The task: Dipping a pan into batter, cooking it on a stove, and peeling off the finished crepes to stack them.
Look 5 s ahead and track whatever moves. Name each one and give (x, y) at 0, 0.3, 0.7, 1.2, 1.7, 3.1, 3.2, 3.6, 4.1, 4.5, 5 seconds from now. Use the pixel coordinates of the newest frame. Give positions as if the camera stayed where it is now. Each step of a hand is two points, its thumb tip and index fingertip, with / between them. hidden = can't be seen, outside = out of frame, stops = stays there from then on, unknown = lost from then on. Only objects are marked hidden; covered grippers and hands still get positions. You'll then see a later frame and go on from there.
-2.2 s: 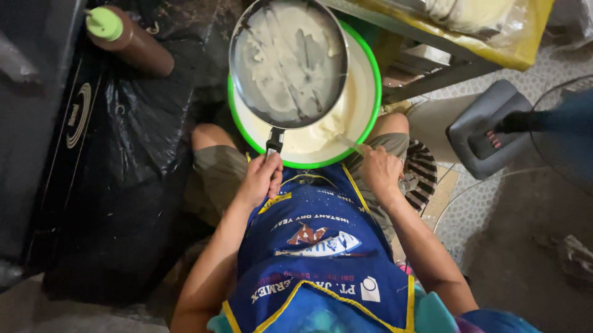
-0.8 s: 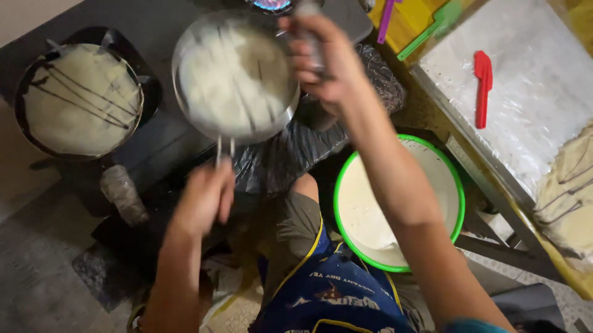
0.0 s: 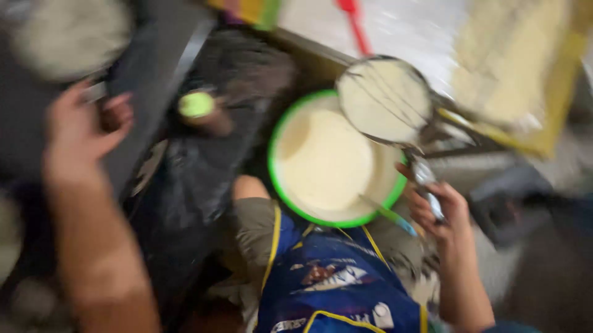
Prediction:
frying pan with black handle: (70, 33) hidden hidden hidden (75, 62) (75, 62) (75, 62) (75, 62) (75, 62) hidden hidden
frying pan with foil-wrapped handle: (385, 100) (530, 99) (489, 60) (486, 65) (113, 186) (327, 169) (314, 163) (117, 175) (271, 128) (408, 165) (456, 227)
chocolate squeeze bottle with green cap: (206, 113) (206, 113) (206, 113) (206, 113) (206, 113) (407, 203) (398, 176) (216, 97) (193, 111) stops
red spatula: (354, 24) (354, 24) (354, 24) (354, 24) (354, 24) (354, 24) (354, 24) (354, 24) (398, 119) (433, 198) (456, 275)
chocolate-striped crepe: (384, 99) (541, 97) (487, 85) stops
left hand: (94, 93)/(127, 103) (134, 243)/(135, 249) (217, 232)/(228, 247) (300, 207)/(291, 196) (209, 267)/(205, 259) (311, 245)/(302, 253) (303, 245)/(295, 255) (201, 270)/(190, 281) (269, 224)/(262, 235) (366, 234)/(350, 246) (401, 269)/(387, 280)
right hand: (433, 184)/(402, 168) (490, 176)/(482, 160) (486, 132)/(512, 105) (477, 98)/(501, 72) (255, 149)/(257, 171) (374, 215)/(389, 183) (367, 187)/(392, 162) (204, 119)/(223, 82) unknown

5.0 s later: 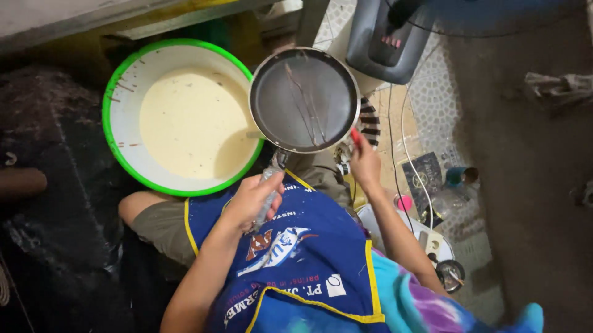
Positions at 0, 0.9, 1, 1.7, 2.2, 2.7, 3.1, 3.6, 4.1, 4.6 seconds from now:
frying pan with foil-wrapped handle: (305, 100) (108, 164) (110, 161) (152, 135) (125, 131) (121, 116) (165, 113) (184, 107) (189, 103) (164, 119)
ladle with green handle: (265, 137) (265, 137) (265, 137) (229, 113) (154, 115) (129, 111) (157, 105) (184, 73) (164, 82) (197, 65)
left hand: (280, 175)/(281, 192) (173, 230)/(183, 251) (174, 228)/(181, 248) (165, 202)/(159, 217) (154, 184)/(171, 197) (185, 173)/(201, 179) (176, 161)/(194, 176) (205, 180)/(212, 192) (210, 181)/(221, 193) (188, 190)/(195, 202)
right hand: (359, 144)/(361, 131) (172, 75)/(173, 70) (206, 99)/(211, 93) (282, 97)/(269, 90) (238, 107)/(206, 98) (228, 108)/(198, 99) (244, 115)/(219, 102) (268, 101)/(248, 80) (254, 99)/(231, 84) (260, 91)/(250, 68)

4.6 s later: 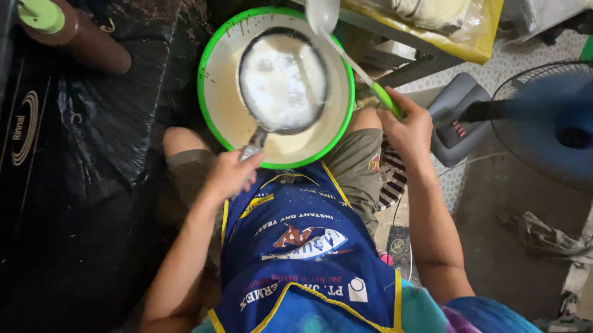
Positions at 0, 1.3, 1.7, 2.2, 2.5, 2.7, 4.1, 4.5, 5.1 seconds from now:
frying pan with foil-wrapped handle: (283, 80) (282, 93) (260, 85) outside outside outside hidden hidden outside
frying pan with thickly wrapped handle: hidden outside outside outside outside outside outside outside (70, 159)
ladle with green handle: (348, 57) (332, 156) stops
chocolate squeeze bottle with green cap: (76, 37) (76, 37) (76, 37) (76, 37) (76, 37) (76, 37) (76, 37) (79, 20) outside
chocolate-striped crepe: hidden outside outside outside outside (23, 4) outside outside outside
left hand: (261, 154)/(258, 168) (232, 153)/(233, 153) (261, 154)/(251, 157) (122, 255)/(138, 249) outside outside (142, 169)/(93, 177) (249, 131)/(225, 103) (154, 243)/(155, 243)
right hand: (381, 111)/(388, 88) (270, 218)/(256, 200) (63, 263)/(59, 245) outside (31, 203)/(2, 190) (208, 152)/(173, 139) (460, 19)/outside (255, 91)/(239, 116) (85, 26)/outside

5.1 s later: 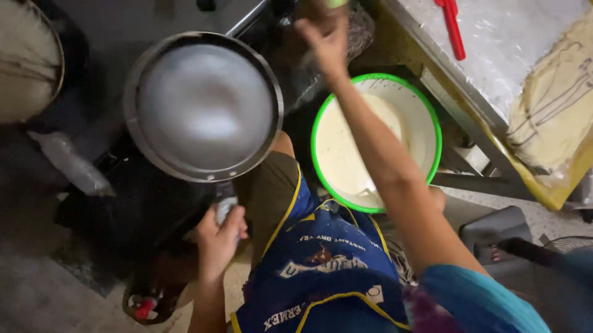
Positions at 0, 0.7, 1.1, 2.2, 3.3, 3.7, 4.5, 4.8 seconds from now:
frying pan with thickly wrapped handle: (204, 107) (385, 153) (327, 101) (417, 146) (446, 167) (441, 164) (353, 123) (363, 126)
ladle with green handle: (393, 216) (393, 216) (393, 216) (393, 216) (393, 216) (393, 216) (435, 192) (426, 175)
chocolate squeeze bottle with green cap: (329, 13) (445, 209) (437, 137) (303, 53) stops
left hand: (238, 209)/(236, 210) (348, 211)/(337, 216) (310, 196)/(305, 204) (380, 226)/(360, 222) (413, 239)/(393, 231) (395, 229)/(382, 230) (320, 174)/(300, 171) (335, 166)/(322, 172)
right hand: (301, 32)/(325, 10) (424, 216)/(429, 183) (410, 146)/(429, 124) (567, 153)/(592, 148) (459, 271)/(468, 260) (508, 252)/(520, 247) (469, 222)/(471, 216) (463, 224)/(467, 206)

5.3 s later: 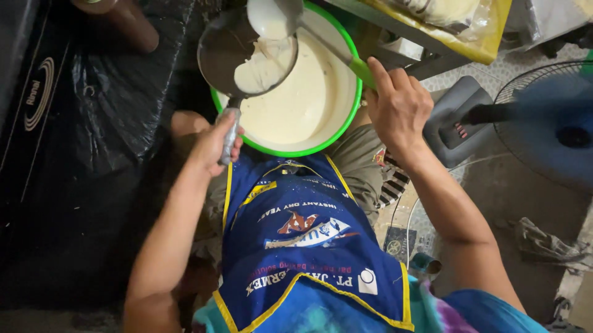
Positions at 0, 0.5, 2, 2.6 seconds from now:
frying pan with thickly wrapped handle: (247, 51) (274, 37) (311, 48) (288, 51)
ladle with green handle: (313, 37) (311, 68) (338, 51) (355, 60)
left hand: (236, 115)/(243, 133) (269, 116)/(275, 127) (284, 127)/(279, 140) (266, 126)/(261, 140)
right hand: (374, 87)/(372, 61) (379, 118)/(373, 96) (394, 111)/(400, 89) (389, 121)/(396, 101)

